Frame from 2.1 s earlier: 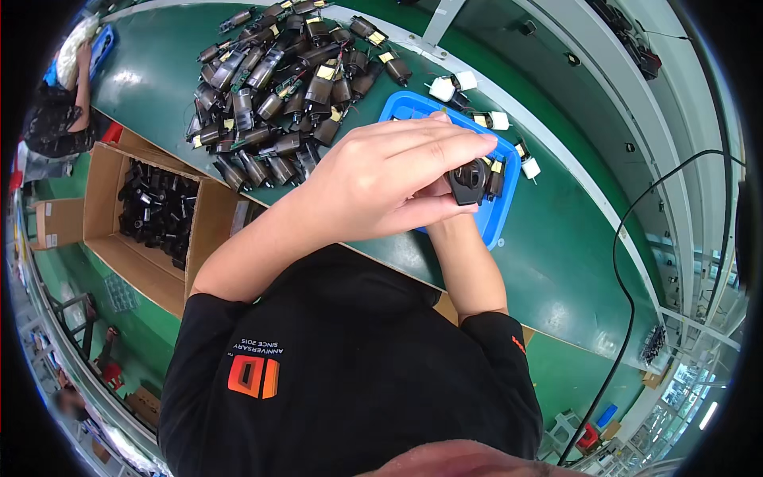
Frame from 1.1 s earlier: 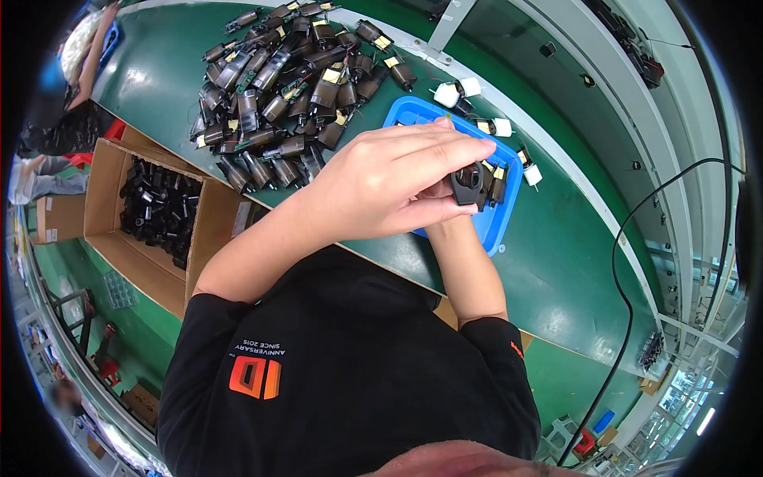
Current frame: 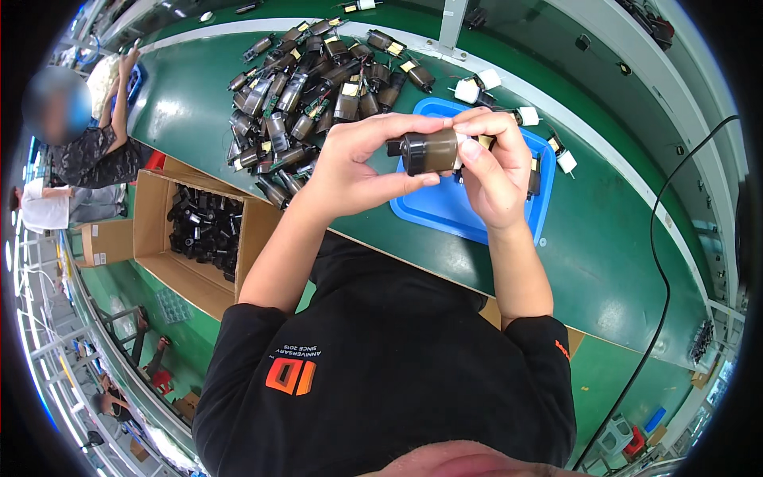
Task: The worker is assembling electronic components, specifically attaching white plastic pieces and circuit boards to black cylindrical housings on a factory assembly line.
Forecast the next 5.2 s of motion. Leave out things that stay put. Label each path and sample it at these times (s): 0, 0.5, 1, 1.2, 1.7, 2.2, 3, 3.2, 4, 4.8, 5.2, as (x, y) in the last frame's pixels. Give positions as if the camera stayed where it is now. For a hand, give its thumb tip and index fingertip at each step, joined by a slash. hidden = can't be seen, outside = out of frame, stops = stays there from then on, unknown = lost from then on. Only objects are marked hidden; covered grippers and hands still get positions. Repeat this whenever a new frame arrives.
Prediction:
smoky black plastic housing: (428, 151) (440, 148) (507, 186) (501, 183) (491, 179) (437, 190) (491, 175) (488, 188) (472, 175) (457, 202) (457, 202)
white-capped core with battery and circuit board: (470, 145) (475, 143) hidden hidden hidden hidden (480, 159) (478, 171) (480, 159) (464, 182) (464, 182)
assembled dark cylindrical unit: (475, 19) (475, 19) (475, 19) (475, 19) (475, 19) (475, 19) (475, 19) (475, 19) (475, 19) (586, 77) (504, 146)
left hand: (426, 179)/(435, 123) (443, 177)/(457, 125) (501, 203)/(524, 152) (504, 203)/(523, 150) (493, 198)/(514, 147) (444, 187)/(468, 158) (489, 223)/(480, 122) (484, 232)/(487, 134) (416, 207)/(396, 111) (196, 212)/(185, 201) (254, 240)/(238, 229)
right hand: (465, 145)/(464, 132) (480, 140)/(472, 126) (492, 146)/(457, 123) (488, 140)/(453, 120) unknown

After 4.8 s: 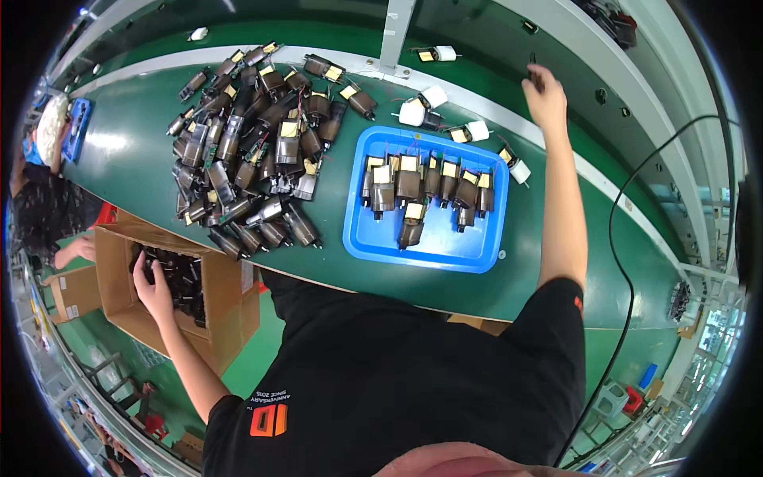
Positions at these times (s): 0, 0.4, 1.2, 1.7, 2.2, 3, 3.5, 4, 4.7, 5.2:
assembled dark cylindrical unit: (536, 80) (453, 168) (465, 166) hidden hidden hidden hidden hidden hidden hidden
smoky black plastic housing: hidden hidden (166, 224) (305, 181) (357, 186) (367, 164) (399, 168) (450, 198) (443, 191) (450, 183)
white-capped core with battery and circuit board: (439, 54) (439, 54) (485, 53) (430, 265) (401, 268) (371, 206) (414, 213) hidden hidden hidden
left hand: (155, 265)/(142, 254) (215, 277)/(198, 267) (138, 255)/(136, 239) (269, 245)/(249, 219) (354, 238)/(355, 190) (350, 207)/(352, 160) (396, 232)/(392, 153) (424, 247)/(444, 197) (423, 245)/(440, 194) (422, 246)/(435, 190)
right hand: (521, 84)/(524, 71) (456, 170)/(459, 154) (480, 64)/(485, 54) (464, 229)/(481, 149) (398, 236)/(431, 182) (378, 199)/(387, 150) (424, 188)/(412, 162) (434, 187)/(415, 183) (428, 182)/(409, 176) (431, 183)/(419, 181)

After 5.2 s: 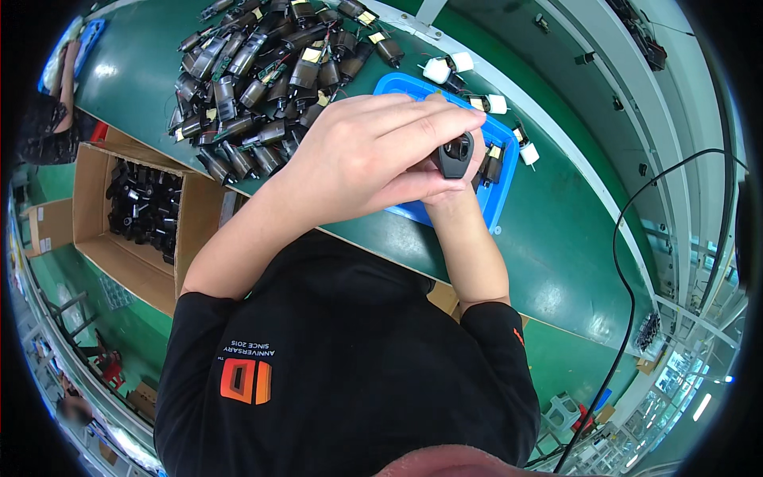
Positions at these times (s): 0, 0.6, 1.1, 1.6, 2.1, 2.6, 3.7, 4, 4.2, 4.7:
smoky black plastic housing: (454, 154) (443, 141) (395, 131) (454, 125) (469, 130) (445, 137) (467, 133) (467, 133) (467, 133) hidden
white-capped core with battery and circuit board: hidden hidden (416, 104) (447, 105) (454, 115) (444, 126) hidden hidden hidden hidden
smoky black plastic housing: hidden hidden hidden hidden hidden hidden hidden hidden (134, 194) (323, 126)
white-capped core with battery and circuit board: outside outside outside outside outside outside (465, 13) (472, 17) (530, 60) (486, 143)
left hand: (442, 182)/(475, 118) (416, 166)/(451, 111) (396, 144)/(414, 140) (439, 196)/(423, 50) (458, 209)/(442, 71) (433, 215)/(430, 91) (205, 215)/(204, 203) (192, 220)/(187, 217) (146, 191)/(138, 185) (316, 144)/(308, 103)
right hand: (458, 126)/(447, 120) (468, 126)/(424, 97) (387, 166)/(425, 91) (452, 180)/(456, 78) (465, 195)/(473, 98) (430, 198)/(449, 116) (453, 23)/(455, 10) (470, 30)/(476, 21) (515, 64)/(530, 47) (452, 169)/(476, 120)

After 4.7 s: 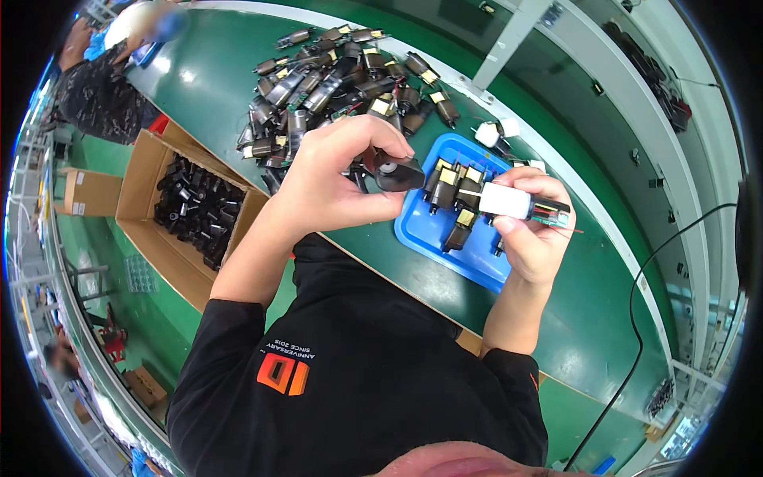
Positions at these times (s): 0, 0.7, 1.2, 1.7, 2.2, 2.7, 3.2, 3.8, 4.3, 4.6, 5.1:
smoky black plastic housing: (397, 174) (438, 194) (432, 172) (485, 205) (508, 215) (509, 218) (508, 208) (482, 201) (501, 182) (488, 213) (480, 223)
white-capped core with battery and circuit board: (525, 205) (500, 199) (484, 176) hidden hidden hidden hidden hidden (492, 171) (487, 199) (484, 207)
left hand: (388, 188)/(389, 154) (431, 219)/(455, 176) (435, 194)/(455, 153) (485, 227)/(515, 171) (504, 235)/(528, 181) (507, 243)/(527, 187) (507, 235)/(527, 180) (476, 205)/(506, 168) (483, 236)/(492, 98) (488, 287)/(499, 123) (469, 276)/(511, 155)
right hand: (495, 225)/(519, 186) (474, 215)/(499, 178) (496, 189)/(513, 127) (515, 183)/(488, 143) (496, 180)/(470, 150) (503, 186)/(479, 163) (501, 182)/(483, 163) (474, 222)/(514, 148) (503, 232)/(500, 146) (462, 263)/(505, 182) (443, 264)/(495, 196)

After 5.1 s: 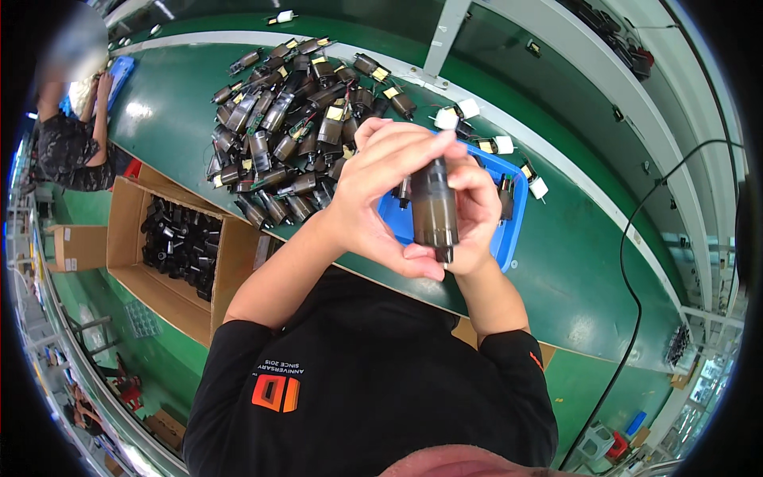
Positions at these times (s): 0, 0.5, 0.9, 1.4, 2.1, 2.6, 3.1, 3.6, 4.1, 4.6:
smoky black plastic housing: (435, 209) (500, 194) (507, 203) (507, 203) (507, 203) hidden hidden hidden hidden hidden
white-capped core with battery and circuit board: (433, 192) (500, 178) (503, 189) (503, 189) (503, 189) hidden hidden hidden hidden hidden
smoky black plastic housing: hidden hidden hidden hidden (185, 177) (376, 181) (397, 173) (412, 183) (408, 166) (397, 154)
white-capped core with battery and circuit board: (466, 109) (466, 109) (466, 109) (465, 104) (551, 178) (480, 173) (474, 185) (465, 180) (461, 153) (435, 142)
left hand: (436, 264)/(449, 133) (165, 225)/(157, 215) (241, 265)/(230, 242) (251, 269)/(250, 247) (196, 185)/(183, 162) (382, 184)/(330, 179) (399, 211)/(408, 151) (405, 198)/(425, 157) (409, 188)/(425, 137) (402, 179)/(414, 122)
right hand: (406, 257)/(444, 178) (507, 215)/(502, 178) (528, 97)/(523, 84) (483, 116)/(464, 101) (586, 178)/(571, 122) (510, 186)/(506, 121) (450, 207)/(477, 169) (448, 195)/(466, 159) (448, 170)/(459, 134) (457, 151)/(459, 104)

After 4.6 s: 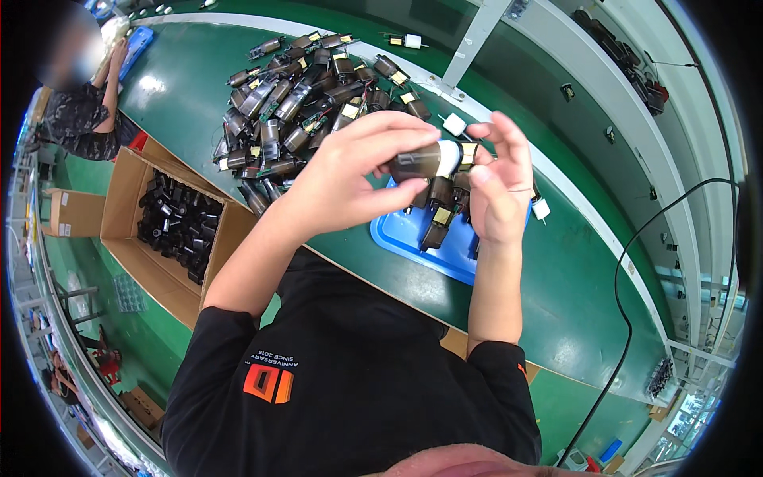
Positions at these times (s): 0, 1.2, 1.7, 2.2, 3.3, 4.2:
smoky black plastic housing: (416, 162) (477, 206) (476, 204) (453, 189) (471, 226) hidden
white-capped core with battery and circuit board: (459, 156) hidden hidden hidden (467, 213) hidden
white-capped core with battery and circuit board: (407, 41) (407, 41) (407, 41) (407, 41) (407, 41) (504, 103)
left hand: (417, 187)/(438, 133) (467, 229)/(498, 176) (461, 220)/(490, 170) (439, 197)/(462, 156) (454, 304)/(478, 160) (220, 255)/(217, 234)
right hand: (474, 168)/(482, 123) (468, 165)/(448, 148) (483, 172)/(454, 148) (443, 211)/(461, 131) (441, 275)/(488, 192) (525, 119)/(519, 94)

